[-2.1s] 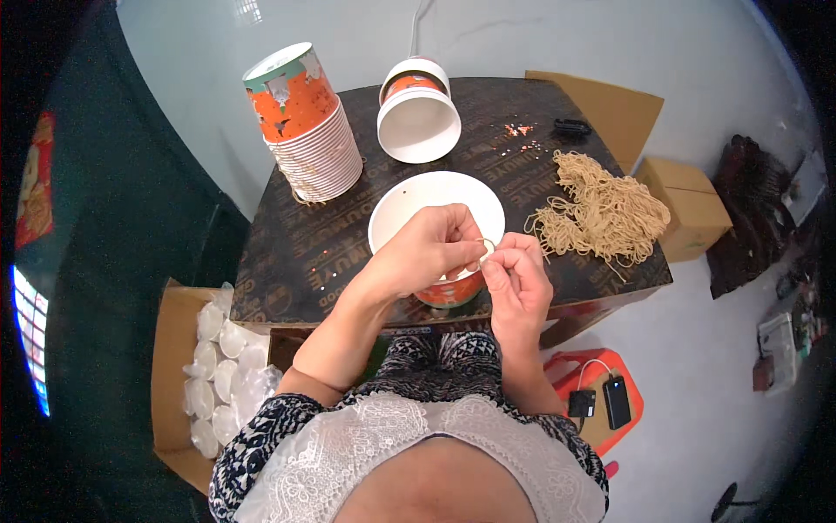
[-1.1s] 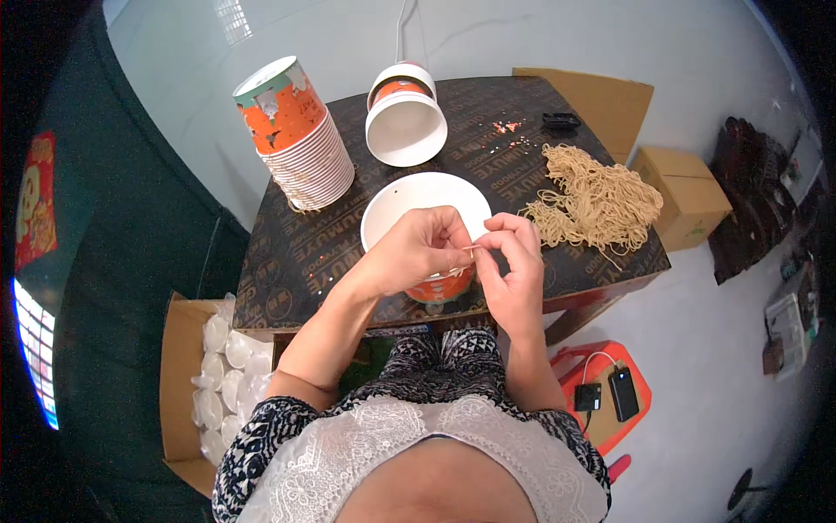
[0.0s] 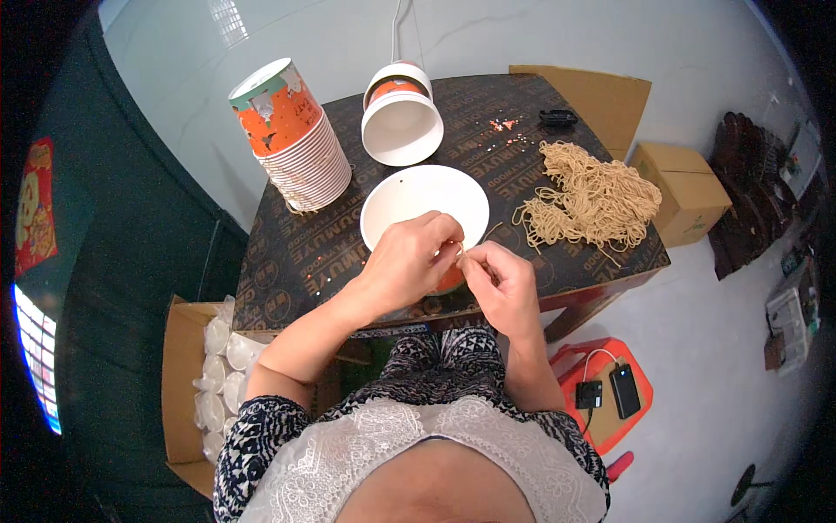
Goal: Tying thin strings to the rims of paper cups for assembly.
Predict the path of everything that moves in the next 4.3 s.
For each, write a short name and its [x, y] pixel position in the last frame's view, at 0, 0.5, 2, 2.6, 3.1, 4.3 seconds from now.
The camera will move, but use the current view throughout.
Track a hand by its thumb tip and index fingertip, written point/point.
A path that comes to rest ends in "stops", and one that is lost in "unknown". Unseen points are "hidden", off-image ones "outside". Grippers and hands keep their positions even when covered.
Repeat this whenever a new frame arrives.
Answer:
left hand: [450, 249]/[454, 238] [451, 250]/[451, 244] [445, 232]/[442, 238] [452, 229]/[443, 235] [447, 239]/[443, 234] [452, 265]/[455, 252]
right hand: [464, 263]/[467, 260] [467, 256]/[463, 242] [468, 281]/[477, 287] [487, 257]/[484, 251] [473, 258]/[476, 253] [470, 254]/[478, 253]

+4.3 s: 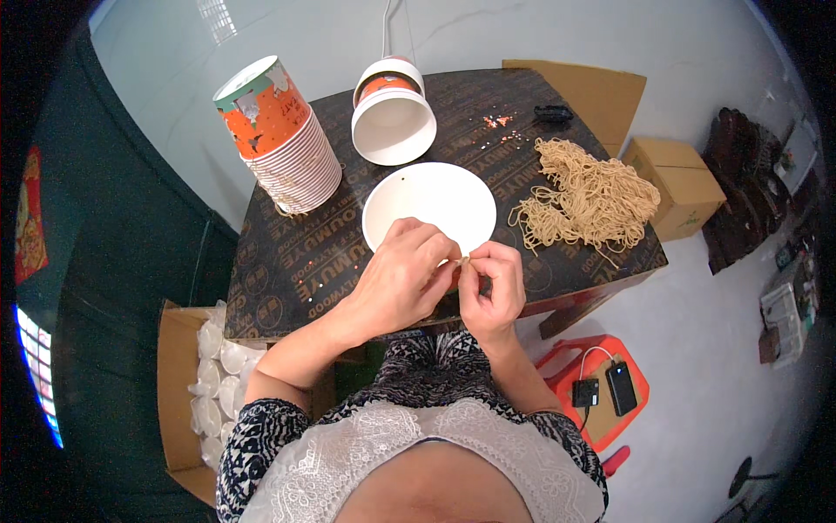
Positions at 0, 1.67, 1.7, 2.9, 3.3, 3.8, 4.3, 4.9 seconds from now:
thin tan string: [465, 260] [469, 261] [469, 261] [473, 267] [501, 254] [527, 221] [486, 207] [496, 225]
left hand: [449, 272]/[451, 260] [453, 264]/[456, 259] [452, 263]/[454, 259] [436, 258]/[433, 255] [364, 215]/[390, 203] [388, 269]/[396, 258] [444, 262]/[456, 218] [453, 307]/[453, 297]
right hand: [467, 259]/[476, 259] [474, 260]/[470, 259] [475, 260]/[471, 259] [517, 259]/[517, 277] [524, 247]/[515, 255] [544, 261]/[534, 239] [534, 239]/[493, 209] [534, 251]/[502, 231]

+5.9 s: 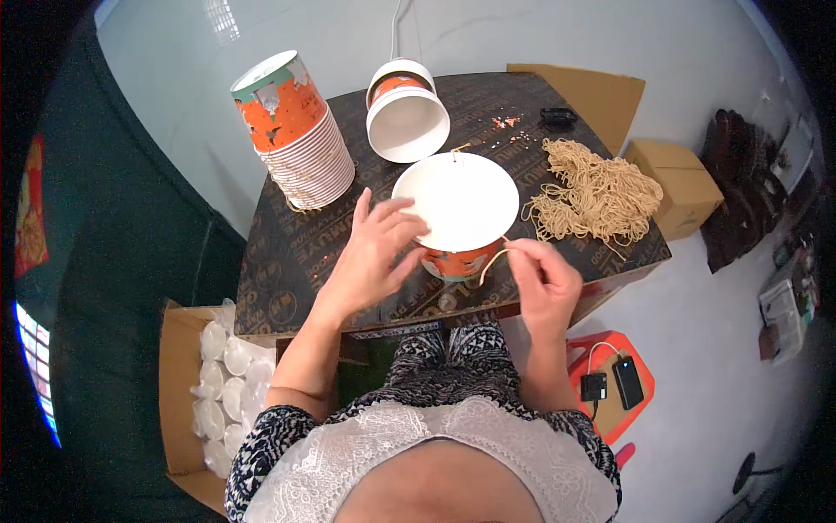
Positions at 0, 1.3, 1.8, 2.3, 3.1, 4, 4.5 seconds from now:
orange paper cup with white interior: [456, 216] [435, 219] [436, 222] [435, 221] [431, 221] [425, 221] [424, 225]
thin tan string: [503, 243] [489, 237] [484, 227] [481, 226] [481, 224] [480, 228] [482, 234]
left hand: [417, 248]/[419, 232] [473, 268]/[471, 263] [428, 237]/[427, 235] [425, 239]/[421, 236] [443, 240]/[454, 231] [459, 248]/[452, 256] [470, 246]/[469, 248]
right hand: [514, 252]/[514, 244] [488, 275]/[490, 266] [485, 276]/[487, 270] [480, 278]/[483, 273] [473, 268]/[477, 260] [477, 263]/[480, 258] [489, 229]/[496, 223]

